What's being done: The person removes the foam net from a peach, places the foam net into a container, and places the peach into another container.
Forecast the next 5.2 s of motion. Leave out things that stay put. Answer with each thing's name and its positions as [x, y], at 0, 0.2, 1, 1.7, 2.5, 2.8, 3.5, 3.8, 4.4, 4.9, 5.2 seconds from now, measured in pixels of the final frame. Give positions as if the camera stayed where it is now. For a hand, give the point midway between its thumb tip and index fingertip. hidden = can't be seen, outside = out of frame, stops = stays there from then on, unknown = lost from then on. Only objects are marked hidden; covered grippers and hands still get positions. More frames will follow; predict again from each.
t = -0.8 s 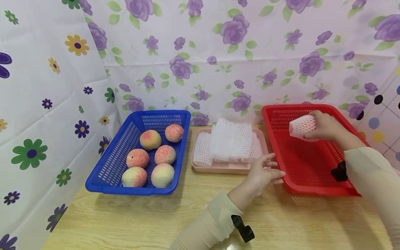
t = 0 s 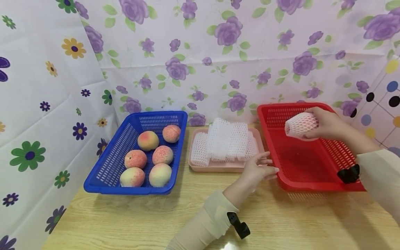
pink and yellow peach: [304, 125] [303, 124] [291, 136] [282, 142] [262, 150] [255, 156] [241, 167] [237, 170] [236, 173] stops
white foam net: [301, 125] [301, 124] [288, 136] [280, 142] [260, 150] [253, 156] [239, 167] [235, 170] [234, 173] stops
left hand: [270, 159] [268, 157] [266, 144] [263, 142] [247, 150] [239, 155] [225, 164] [221, 166] [221, 169] stops
right hand: [298, 124] [298, 124] [285, 136] [274, 140] [259, 147] [253, 154] [240, 166] [235, 168] [232, 172] stops

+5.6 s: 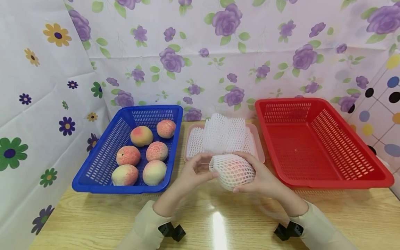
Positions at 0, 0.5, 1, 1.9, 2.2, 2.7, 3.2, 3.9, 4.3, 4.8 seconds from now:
pink and yellow peach: [234, 172] [233, 173] [233, 172] [226, 168] [223, 167] [221, 166] [223, 164] [219, 166] [219, 167] [223, 175]
white foam net: [233, 172] [232, 173] [233, 172] [229, 168] [228, 167] [228, 169] [231, 168] [233, 169] [233, 171] [238, 179]
left hand: [213, 164] [207, 160] [213, 166] [215, 166] [213, 164] [212, 164] [210, 159] [211, 165] [211, 166] [216, 172]

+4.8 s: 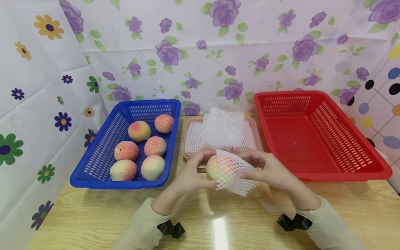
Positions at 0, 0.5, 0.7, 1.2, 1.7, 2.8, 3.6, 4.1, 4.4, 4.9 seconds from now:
pink and yellow peach: [221, 169] [220, 168] [217, 165] [210, 165] [185, 167] [137, 141] [132, 142] [136, 146] [136, 147] [135, 149]
white foam net: [236, 172] [240, 174] [240, 173] [249, 165] [248, 159] [236, 118] [225, 122] [220, 126] stops
left hand: [215, 166] [216, 167] [213, 164] [205, 163] [180, 166] [136, 140] [131, 141] [135, 144] [135, 145] [134, 148]
right hand: [235, 166] [240, 168] [242, 167] [255, 161] [255, 155] [241, 118] [231, 121] [228, 123] stops

